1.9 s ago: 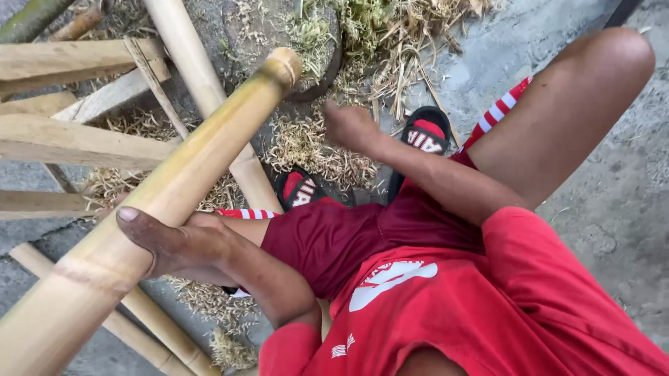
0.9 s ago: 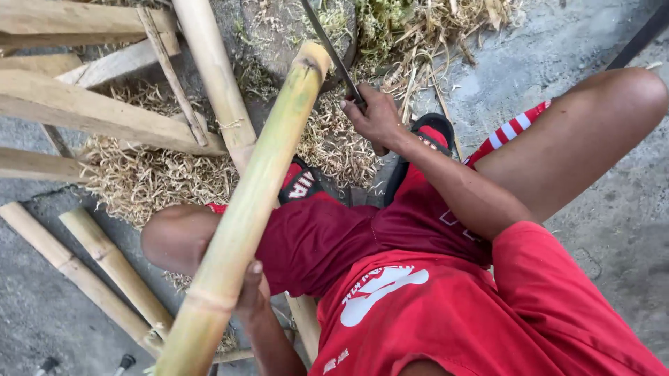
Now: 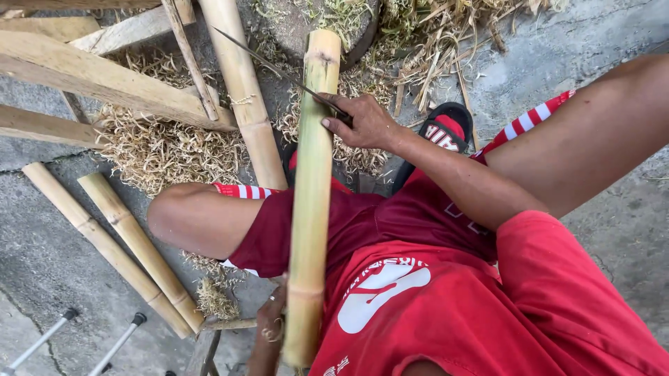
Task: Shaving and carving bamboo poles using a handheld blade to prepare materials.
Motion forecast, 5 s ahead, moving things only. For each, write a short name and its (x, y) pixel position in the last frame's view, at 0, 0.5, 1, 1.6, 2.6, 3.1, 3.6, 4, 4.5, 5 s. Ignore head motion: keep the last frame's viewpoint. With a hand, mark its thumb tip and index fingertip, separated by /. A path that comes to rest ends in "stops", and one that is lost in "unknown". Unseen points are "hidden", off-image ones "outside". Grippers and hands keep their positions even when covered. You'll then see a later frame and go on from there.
thick yellow-green bamboo pole: (311, 201) (315, 196) (317, 187) stops
long knife with wooden handle: (308, 91) (380, 49) (416, 24) (386, 28) (441, 70) (443, 74) (446, 78) (449, 88) (443, 80) (446, 88)
left hand: (283, 308)/(292, 278) (336, 134)/(302, 94) (339, 93)/(332, 50) (348, 89)/(324, 31) (342, 104)/(328, 51) (342, 105)/(332, 56) (339, 102)/(334, 59) (337, 101)/(335, 67) (338, 104)/(330, 56) (337, 101)/(334, 64)
right hand: (326, 122)/(318, 92) (373, 71)/(359, 50) (420, 19)/(411, 16) (381, 32)/(384, 35) (355, 68)/(366, 60) (358, 71)/(368, 62) (372, 76)/(370, 64) (373, 84)/(368, 74) (366, 76)/(369, 64) (372, 84)/(369, 72)

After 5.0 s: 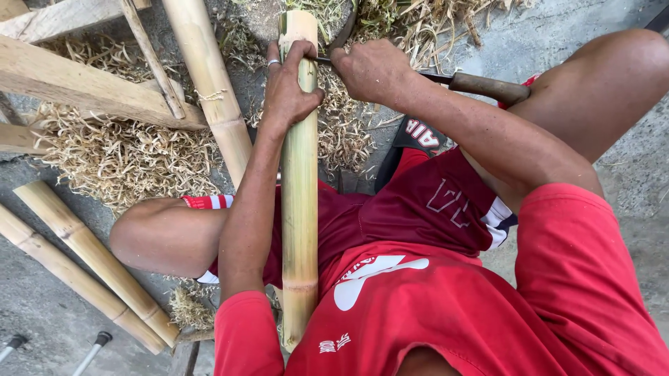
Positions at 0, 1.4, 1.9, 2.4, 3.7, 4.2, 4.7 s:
long knife with wooden handle: (428, 77) (425, 75) (426, 74) (423, 71) (420, 69) stops

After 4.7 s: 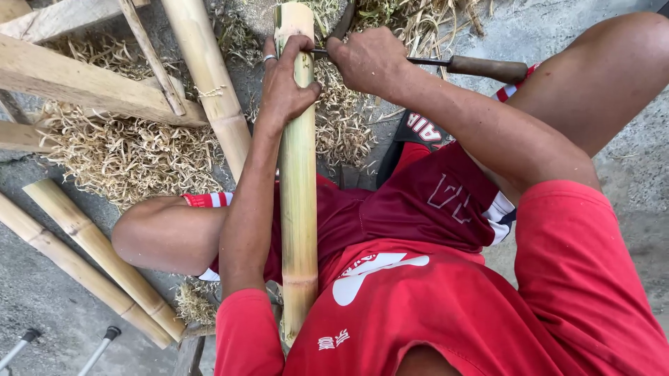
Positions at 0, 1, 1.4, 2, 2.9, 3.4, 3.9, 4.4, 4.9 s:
long knife with wooden handle: (419, 61) (426, 57) (425, 48) (432, 60) (422, 60) (423, 67) (419, 68) (423, 72) (417, 74)
left hand: (312, 89)/(310, 48) (314, 83)/(311, 38) (312, 85)/(306, 40) (313, 86)/(313, 38) (312, 86)/(306, 38) (310, 84)/(306, 50) (311, 91)/(298, 28) (309, 84)/(309, 58) (310, 85)/(309, 47)
right hand: (347, 61)/(346, 52) (342, 55)/(347, 47) (343, 59)/(346, 50) (345, 56)/(350, 46) (340, 59)/(344, 47) (342, 66)/(344, 58) (333, 60)/(341, 50) (343, 73)/(341, 61) (341, 64)/(341, 54)

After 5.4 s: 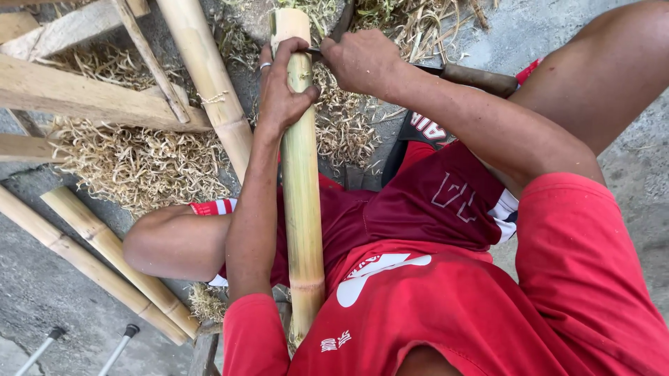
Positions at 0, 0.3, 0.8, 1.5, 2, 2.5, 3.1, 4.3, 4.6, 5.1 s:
thick yellow-green bamboo pole: (301, 180) (302, 184) (302, 182) (301, 186) (301, 180) (304, 195) (306, 195) (123, 187) (127, 188) (129, 184)
long knife with wooden handle: (420, 69) (420, 75) (417, 68) (414, 62) (423, 70) (389, 51) (343, 33) (276, 64) (283, 58) (279, 64)
left hand: (311, 91)/(304, 48) (309, 91)/(307, 62) (310, 93)/(302, 43) (312, 94)/(288, 34) (310, 88)/(302, 52) (294, 76)/(259, 47) (293, 217)/(320, 212) (153, 163)/(90, 155) (159, 167)/(94, 156) (159, 170)/(96, 157)
right hand: (340, 66)/(340, 53) (343, 73)/(340, 62) (344, 64)/(342, 51) (325, 60)/(335, 51) (338, 68)/(339, 57) outside (345, 49)/(345, 48) (310, 79)/(298, 57) (313, 71)/(299, 54) (309, 70)/(298, 58)

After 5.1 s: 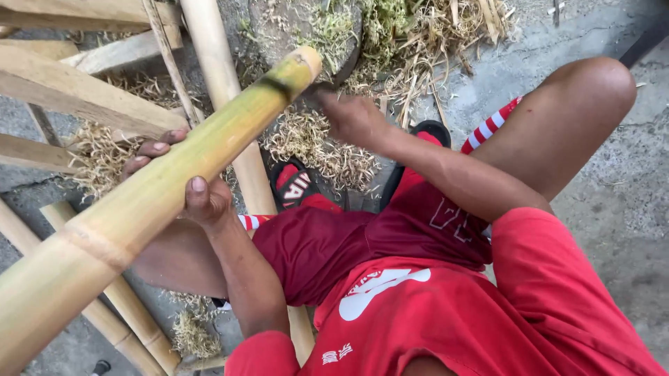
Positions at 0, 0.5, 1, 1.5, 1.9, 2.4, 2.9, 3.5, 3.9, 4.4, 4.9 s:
long knife with wooden handle: (305, 96) (306, 93) (295, 90) (310, 80) (316, 82) (324, 72) (314, 70) (316, 88) (314, 75) (319, 73) (326, 70)
left hand: (199, 175)/(140, 158) (194, 173)/(135, 155) (196, 174)/(135, 158) (199, 172)/(137, 155) (188, 169)/(130, 154) (185, 168)/(129, 152) (203, 180)/(140, 165) (200, 175)/(138, 161) stops
right hand: (331, 104)/(323, 93) (334, 104)/(330, 92) (339, 105)/(330, 86) (349, 103)/(337, 81) (340, 98)/(331, 76) (343, 91)/(341, 87) (329, 88)/(334, 95) (339, 99)/(329, 86) (339, 103)/(331, 86) (345, 101)/(335, 85) (352, 97)/(342, 79)

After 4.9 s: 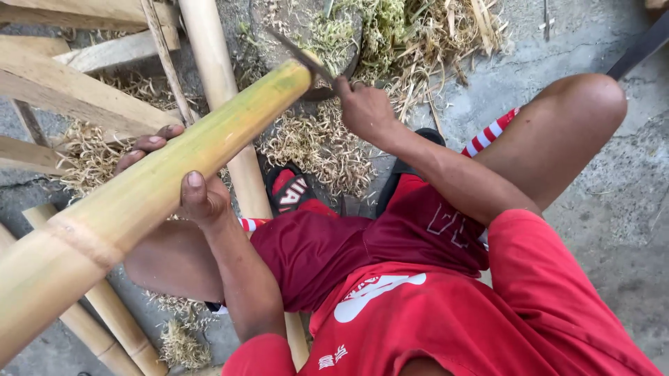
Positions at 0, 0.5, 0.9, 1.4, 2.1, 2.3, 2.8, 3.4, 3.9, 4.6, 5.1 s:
thick yellow-green bamboo pole: (162, 183) (154, 178) (153, 164) (155, 157) (152, 151) (153, 156) (153, 147) (150, 157) (147, 167) (148, 165) (151, 158)
long knife with wooden handle: (322, 73) (318, 81) (336, 81) (308, 86) (301, 93) (311, 82) (312, 80) (307, 94) (330, 85) (321, 85) (309, 93)
left hand: (198, 172)/(133, 155) (165, 162)/(116, 155) (183, 155)/(110, 139) (180, 146)/(104, 134) (167, 144)/(89, 127) (172, 140)/(98, 126) (172, 141)/(95, 124) (170, 142)/(91, 129) (178, 146)/(98, 134) (183, 139)/(111, 127) (182, 130)/(114, 123)
right hand: (348, 100)/(337, 82) (344, 103)/(343, 87) (347, 104)/(354, 102) (333, 120)/(331, 95) (326, 114)/(330, 105) (327, 116)/(332, 112) (330, 118)/(335, 111) (338, 114)/(336, 103) (343, 110)/(346, 109) (336, 114)/(341, 112) (329, 116)/(332, 110)

